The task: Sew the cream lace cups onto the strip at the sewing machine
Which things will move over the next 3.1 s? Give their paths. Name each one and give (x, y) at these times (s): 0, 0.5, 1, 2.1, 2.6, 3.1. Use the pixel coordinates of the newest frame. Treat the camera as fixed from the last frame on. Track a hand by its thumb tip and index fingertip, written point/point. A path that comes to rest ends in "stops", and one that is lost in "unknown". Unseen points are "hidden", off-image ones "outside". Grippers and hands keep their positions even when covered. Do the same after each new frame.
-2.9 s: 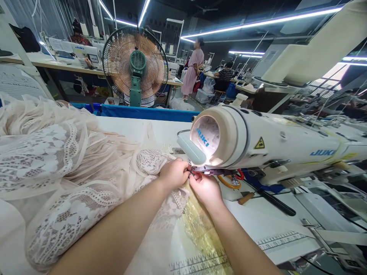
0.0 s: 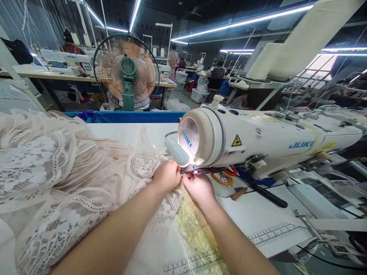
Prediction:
cream lace bra piece with two cups: (149, 182) (148, 181) (148, 181) (148, 181) (142, 197) (147, 191)
left hand: (177, 170)/(179, 172) (176, 172)/(180, 175) (179, 172)/(178, 178) (174, 166)/(174, 169) (144, 152)/(147, 154) (174, 173)/(173, 168)
right hand: (186, 175)/(186, 181) (187, 174)/(185, 178) (187, 172)/(184, 177) (188, 173)/(187, 173) (217, 200)/(210, 192) (208, 198)/(206, 203)

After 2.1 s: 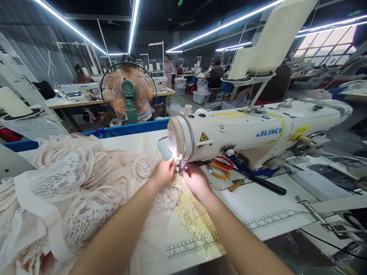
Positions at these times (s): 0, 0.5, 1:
cream lace bra piece with two cups: (149, 182) (147, 194) (152, 190)
left hand: (173, 166)/(173, 169) (145, 156)/(147, 158) (173, 173)/(173, 168)
right hand: (186, 171)/(186, 171) (210, 191)/(206, 186) (204, 190)/(204, 196)

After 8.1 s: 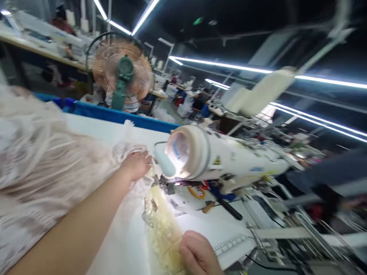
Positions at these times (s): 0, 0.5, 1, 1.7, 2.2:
left hand: (150, 165)/(153, 158) (157, 170)/(158, 168) (154, 171)/(157, 165) (153, 169)/(157, 164) (152, 166)/(156, 160)

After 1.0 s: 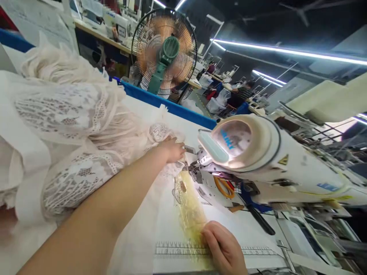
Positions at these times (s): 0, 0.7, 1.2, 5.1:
left hand: (183, 156)/(186, 152) (182, 154)/(186, 150) (182, 151)/(185, 147) (184, 147)/(186, 150)

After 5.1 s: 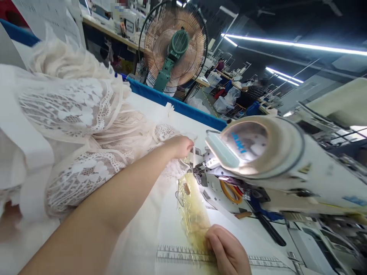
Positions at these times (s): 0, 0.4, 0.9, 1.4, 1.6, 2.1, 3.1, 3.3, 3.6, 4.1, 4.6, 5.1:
cream lace bra piece with two cups: (167, 157) (165, 167) (172, 217) (172, 209) (181, 207) (181, 206) (187, 211) (169, 198) (171, 200) (175, 195) (177, 193) (178, 193)
left hand: (190, 148)/(193, 151) (161, 182)/(157, 175) (203, 259)/(187, 249) (180, 186)/(180, 184) (180, 174)/(177, 179) (182, 178)/(183, 168) (195, 187)/(189, 175) (172, 171)/(182, 167) (171, 171)/(178, 167) (194, 211)/(197, 187) (200, 205)/(200, 185) (203, 203)/(200, 184)
right hand: (212, 234)/(214, 254) (211, 242)/(212, 256) (195, 254)/(191, 235) (208, 231)/(200, 221) (218, 225)/(214, 222) (210, 219)/(219, 234) (216, 209)/(211, 218) outside (187, 245)/(188, 228) (201, 243)/(197, 227) (207, 236)/(200, 220) (210, 234)/(202, 217)

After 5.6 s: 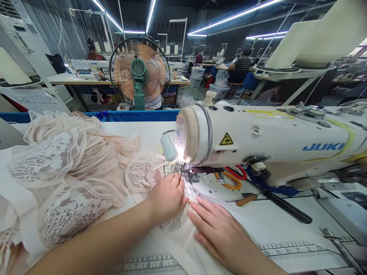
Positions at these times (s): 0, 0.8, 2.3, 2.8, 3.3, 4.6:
cream lace bra piece with two cups: (163, 195) (167, 193) (169, 173) (169, 174) (167, 170) (163, 154)
left hand: (188, 198)/(184, 180) (177, 230)/(176, 195) (164, 177)/(167, 164) (201, 237)/(190, 192) (193, 224)/(189, 193) (185, 201)/(187, 199)
right hand: (196, 230)/(187, 214) (199, 226)/(191, 209) (217, 268)/(200, 248) unknown

